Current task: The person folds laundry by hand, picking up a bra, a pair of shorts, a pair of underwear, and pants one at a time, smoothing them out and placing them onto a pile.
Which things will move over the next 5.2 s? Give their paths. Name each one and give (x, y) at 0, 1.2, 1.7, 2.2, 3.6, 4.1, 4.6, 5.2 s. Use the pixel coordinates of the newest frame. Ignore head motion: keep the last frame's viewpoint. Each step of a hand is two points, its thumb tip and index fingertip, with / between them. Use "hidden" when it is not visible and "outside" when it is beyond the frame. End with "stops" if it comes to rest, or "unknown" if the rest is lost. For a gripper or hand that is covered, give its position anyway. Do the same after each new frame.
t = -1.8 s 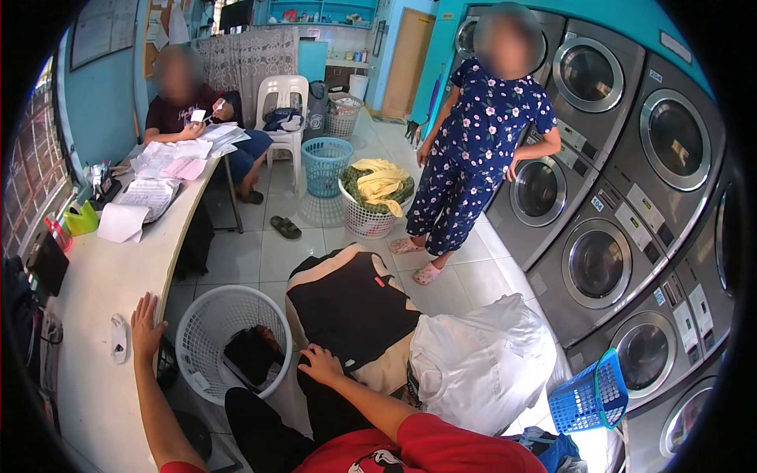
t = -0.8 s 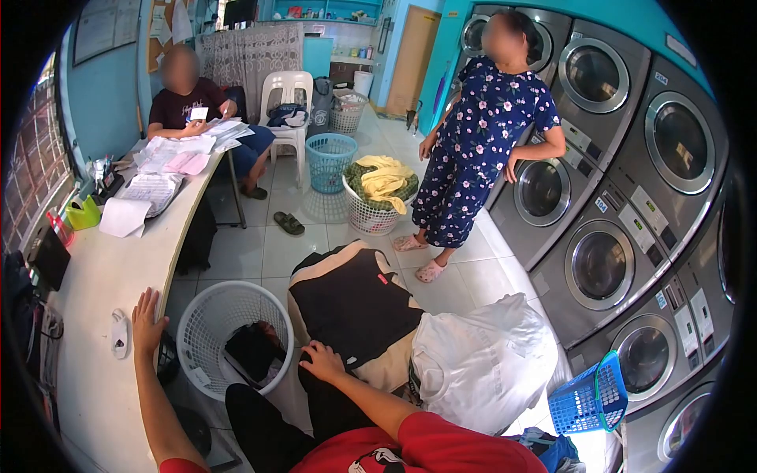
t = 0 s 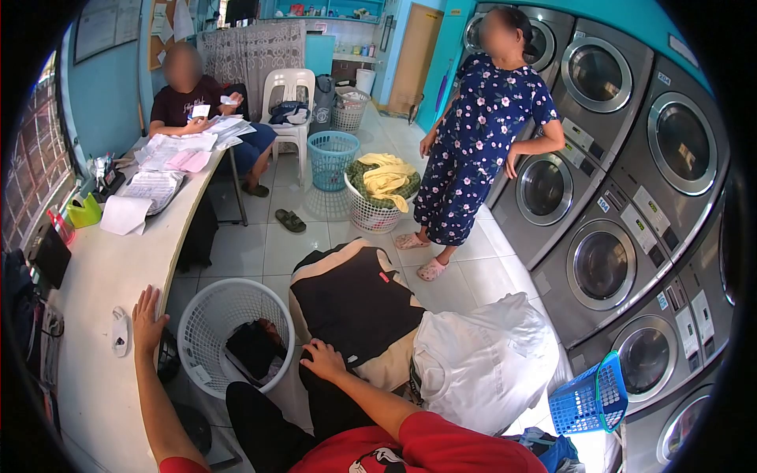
left hand: (164, 324)/(155, 291) (166, 323)/(156, 291) (181, 439)/(200, 362) outside/(164, 464) outside/(265, 431) outside/(271, 428) outside/(264, 423) outside
right hand: (302, 362)/(306, 346) (303, 361)/(306, 347) (306, 351)/(305, 343) (343, 361)/(345, 348) (335, 341)/(337, 341) (336, 346)/(338, 341) (337, 342)/(338, 340) (362, 323)/(358, 321)

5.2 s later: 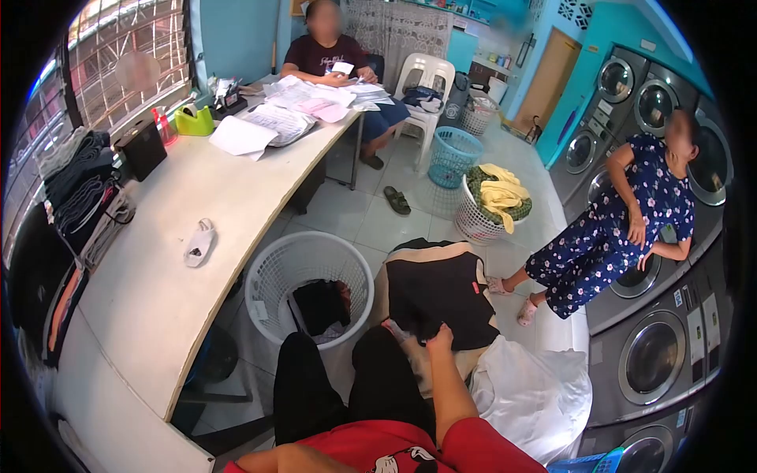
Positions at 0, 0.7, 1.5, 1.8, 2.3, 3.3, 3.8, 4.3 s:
black shorts with red tag: (435, 300) (401, 301) (367, 352) (360, 353) (358, 353) (359, 351) (358, 323) (351, 314)
left hand: outside (380, 370)/(383, 332) (337, 330)/(325, 304) (317, 326)/(311, 310) (318, 328)/(313, 315) (345, 343)/(344, 333) (282, 310)/(314, 297) (287, 320)/(333, 289)
right hand: (440, 324)/(437, 320) (419, 299)/(420, 277) (361, 364)/(345, 336) (373, 368)/(358, 330) (382, 366)/(367, 326) (386, 361)/(376, 309) (428, 307)/(423, 297) (405, 327)/(398, 315)

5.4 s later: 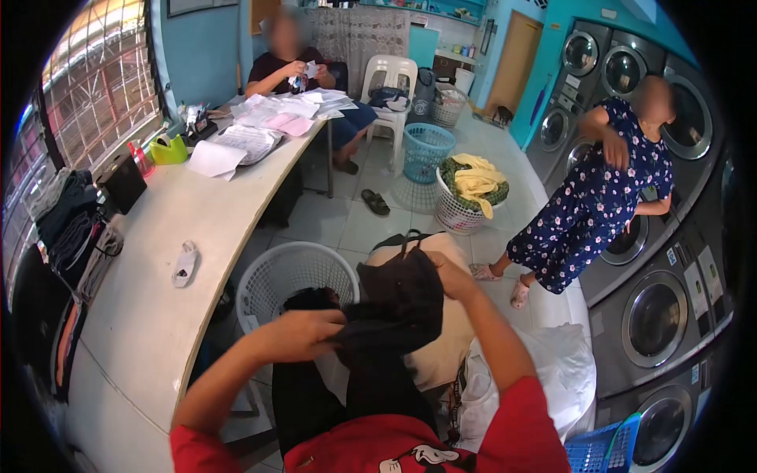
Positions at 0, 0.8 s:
left hand: (334, 352)/(351, 341) (259, 303)/(265, 300)
right hand: (408, 272)/(398, 273) (484, 279)/(474, 272)

